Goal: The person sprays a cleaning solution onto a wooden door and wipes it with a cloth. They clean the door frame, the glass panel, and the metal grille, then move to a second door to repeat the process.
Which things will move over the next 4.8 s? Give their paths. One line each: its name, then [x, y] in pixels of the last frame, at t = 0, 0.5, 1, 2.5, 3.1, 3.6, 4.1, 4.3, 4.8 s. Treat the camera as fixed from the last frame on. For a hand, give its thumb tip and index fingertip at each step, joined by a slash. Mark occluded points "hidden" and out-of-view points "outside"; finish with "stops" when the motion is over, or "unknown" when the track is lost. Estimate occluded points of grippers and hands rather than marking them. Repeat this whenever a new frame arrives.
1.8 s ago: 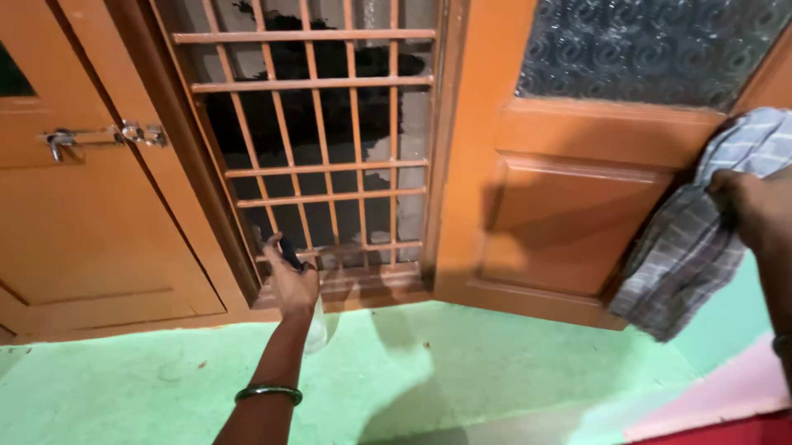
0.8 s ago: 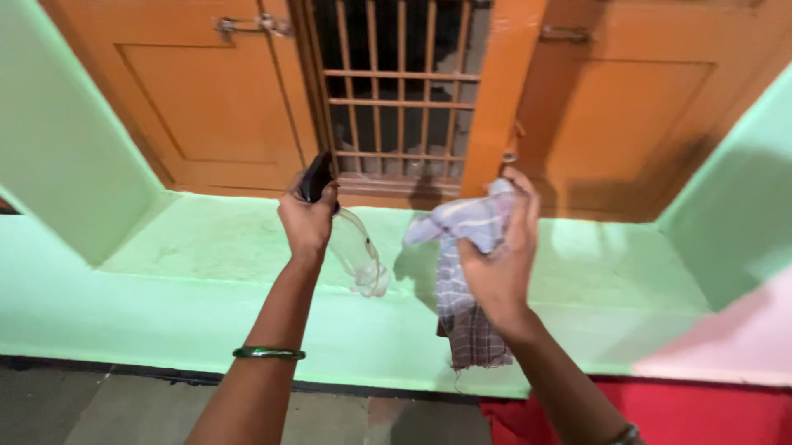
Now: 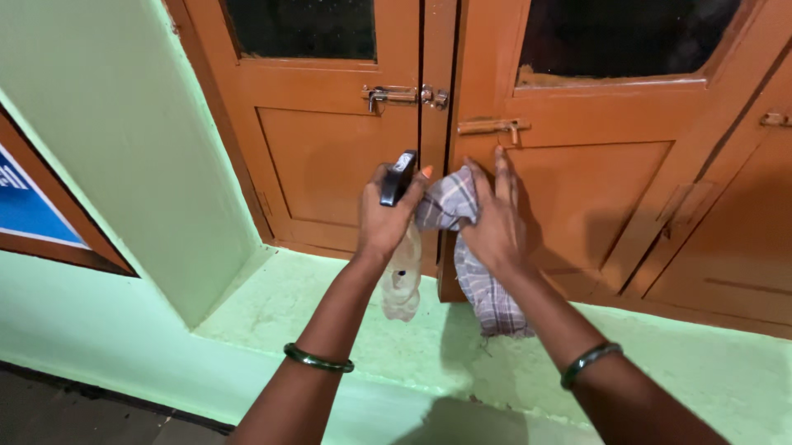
clear spray bottle with black trigger: [401, 262] [441, 252] [528, 241] outside outside outside outside outside [640, 369]
checked cleaning cloth: [476, 253] [501, 263] [533, 295] [602, 440] [595, 438] [595, 380] [585, 325] [588, 326] [574, 337]
orange wooden shutter with glass pane: [588, 124] [580, 132] [563, 138] stops
left hand: [429, 174]/[412, 180] [468, 170]/[451, 173] [547, 146]/[522, 145] [591, 409]/[556, 398] [584, 357]/[542, 351] outside/[737, 147] unknown
right hand: [466, 222]/[469, 159] [487, 223]/[506, 175] [539, 281]/[566, 247] [616, 409]/[683, 375] [611, 416]/[683, 375] [620, 351]/[697, 298] [610, 321]/[669, 261] [608, 320]/[668, 262] [600, 323]/[661, 262]

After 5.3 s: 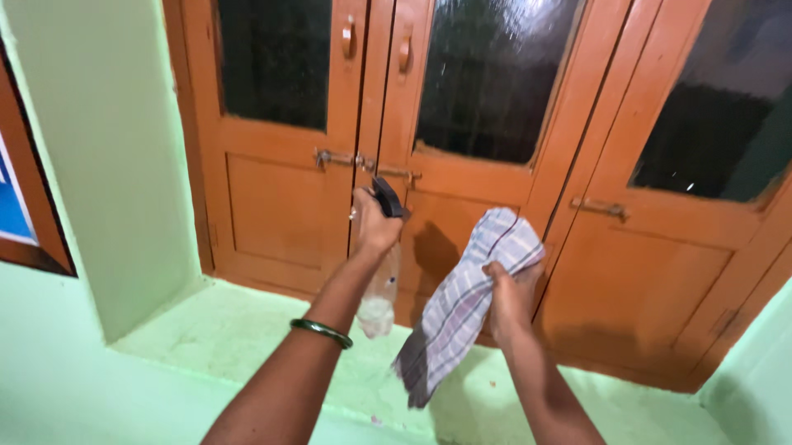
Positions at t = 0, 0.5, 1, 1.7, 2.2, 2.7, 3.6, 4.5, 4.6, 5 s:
clear spray bottle with black trigger: [381, 278] [341, 308] [330, 312] [339, 288] stops
checked cleaning cloth: [464, 297] [478, 274] [450, 264] [447, 252] [436, 235] [437, 168] [447, 182] [441, 196] [464, 198] [459, 196]
left hand: [411, 204]/[374, 192] [364, 259]/[333, 242] [345, 285]/[323, 263] [430, 255]/[420, 245] [434, 200]/[441, 212] [402, 181]/[399, 173] [406, 184]/[400, 178] stops
right hand: [489, 268]/[528, 245] [488, 253]/[485, 248] [471, 253]/[464, 248] [466, 241]/[465, 237] [430, 224]/[452, 211] [431, 136]/[455, 122] [447, 188]/[452, 169] [440, 211]/[441, 180] [464, 207]/[466, 179] [452, 202]/[463, 180]

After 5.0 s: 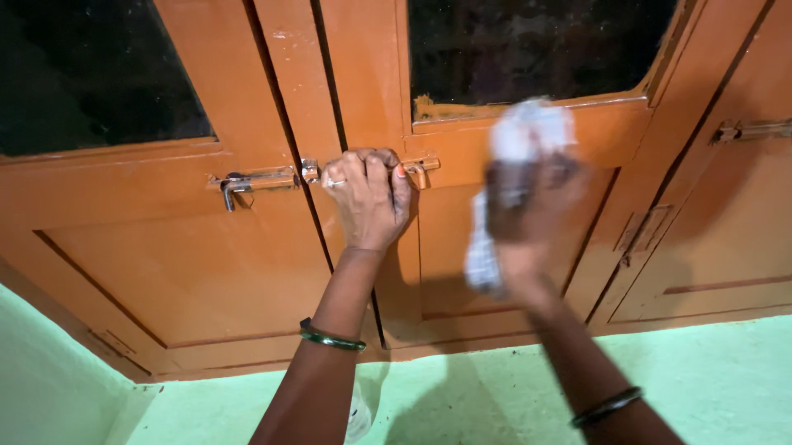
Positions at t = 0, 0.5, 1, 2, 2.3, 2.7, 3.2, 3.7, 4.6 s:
checked cleaning cloth: [517, 167] [676, 145] [610, 226] [493, 198] [443, 235] [421, 250] [407, 213] [404, 226] [426, 301]
left hand: [399, 168]/[380, 162] [398, 169]/[377, 162] [396, 172]/[375, 165] [381, 191]/[383, 157] [372, 198]/[383, 159] [365, 199]/[360, 147] [356, 204]/[357, 154] [346, 199]/[349, 161] [362, 198]/[368, 154]
right hand: [499, 176]/[525, 136] [676, 143]/[729, 93] [608, 235]/[647, 185] [481, 199]/[494, 150] [428, 247]/[430, 188] [396, 200]/[389, 156] [416, 220]/[392, 176] [414, 239]/[394, 189] [421, 331]/[399, 321]

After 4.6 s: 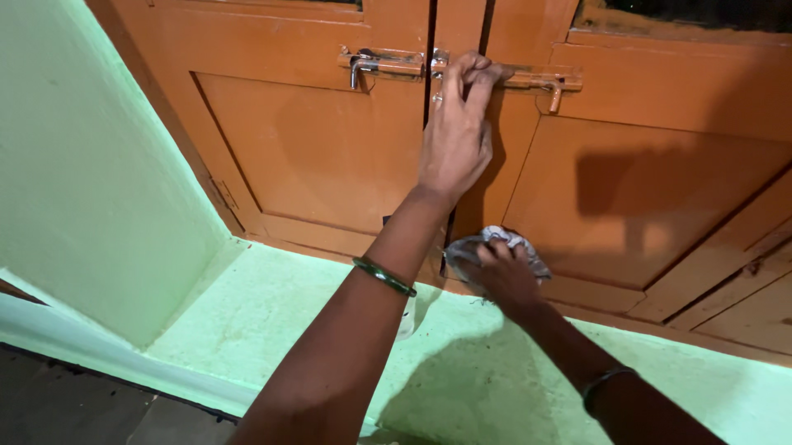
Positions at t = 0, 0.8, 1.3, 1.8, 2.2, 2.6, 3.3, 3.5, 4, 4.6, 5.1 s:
checked cleaning cloth: [495, 247] [671, 202] [545, 210] outside [651, 290] [666, 159] [585, 282] [640, 310] [498, 213] [549, 290] [690, 312]
left hand: [473, 115]/[499, 64] [486, 109]/[486, 69] [493, 107]/[484, 76] [495, 107]/[485, 74] [495, 116]/[480, 70] [491, 167]/[532, 72] [502, 178]/[537, 81] [502, 180]/[539, 81] [513, 146]/[534, 70] [515, 151]/[526, 76] [515, 153]/[522, 75]
right hand: [481, 274]/[462, 259] [674, 210]/[737, 162] [538, 229]/[520, 199] outside [656, 286]/[670, 253] [634, 201]/[658, 138] [571, 302]/[557, 277] [633, 324]/[619, 291] [499, 224]/[500, 210] [531, 322]/[510, 301] [667, 345]/[635, 323]

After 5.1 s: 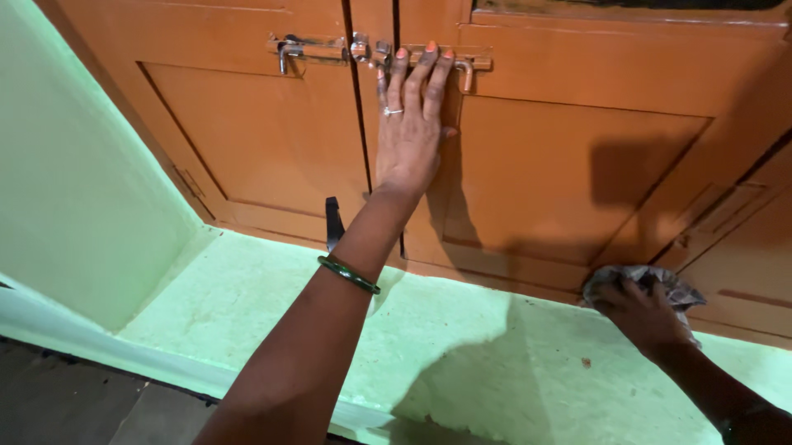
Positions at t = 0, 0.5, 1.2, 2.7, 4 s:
checked cleaning cloth: [641, 284] [676, 98] [723, 34] [711, 47] [734, 43]
left hand: [454, 130]/[445, 52] [436, 128]/[446, 41] [449, 133]/[442, 44] [455, 149]/[439, 47] outside
right hand: [619, 316]/[590, 296] [646, 126]/[621, 89] [711, 72]/[717, 10] [682, 85]/[698, 6] [700, 85]/[717, 2]

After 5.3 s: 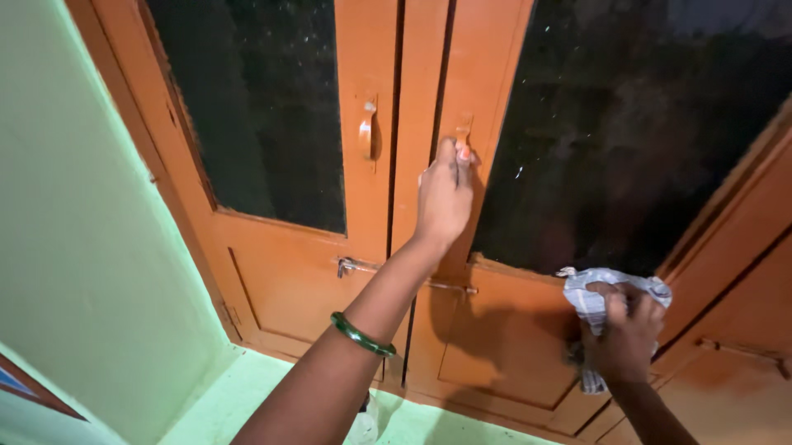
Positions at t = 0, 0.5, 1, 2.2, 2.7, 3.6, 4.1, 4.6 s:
checked cleaning cloth: [606, 303] [590, 244] outside hidden [767, 61] [532, 217] [669, 139] hidden
left hand: [464, 144]/[465, 159] [471, 150]/[472, 169] [471, 151]/[473, 174] [473, 152]/[473, 175] [470, 147]/[473, 167] [475, 152]/[474, 174] [471, 156]/[474, 175] [474, 157]/[477, 182]
right hand: [584, 318]/[602, 292] [591, 252]/[611, 211] outside unknown

